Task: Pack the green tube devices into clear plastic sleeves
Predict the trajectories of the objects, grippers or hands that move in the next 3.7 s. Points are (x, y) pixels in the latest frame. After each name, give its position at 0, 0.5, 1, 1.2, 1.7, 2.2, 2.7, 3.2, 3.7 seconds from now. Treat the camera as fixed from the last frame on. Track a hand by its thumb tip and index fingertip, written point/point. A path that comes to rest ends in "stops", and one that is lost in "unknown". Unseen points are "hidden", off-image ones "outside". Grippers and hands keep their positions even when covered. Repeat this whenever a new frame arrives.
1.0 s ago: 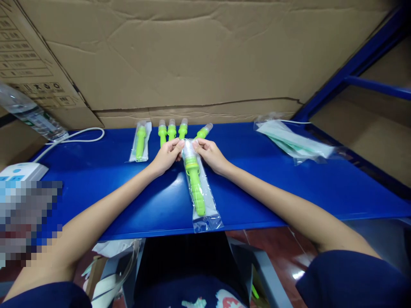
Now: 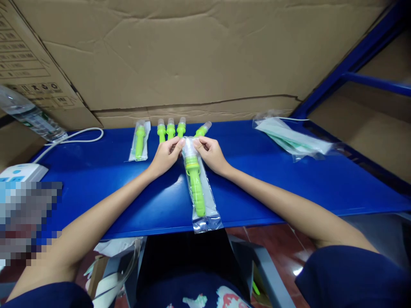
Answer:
green tube device in clear sleeve: (195, 181) (196, 180) (192, 166) (182, 149) (181, 146) (178, 143) (154, 141) (160, 143) (151, 147)
left hand: (188, 140)/(181, 153) (189, 141)/(188, 155) (202, 164)/(198, 157) (190, 147)/(185, 140) (189, 147)/(184, 138) (185, 142)/(179, 138) (159, 131)/(160, 134) (167, 132)/(164, 140) (156, 135)/(146, 123)
right hand: (192, 140)/(200, 151) (194, 138)/(194, 147) (201, 130)/(203, 140) (193, 143)/(196, 149) (190, 152)/(194, 156) (192, 151)/(192, 153) (191, 151)/(190, 153) stops

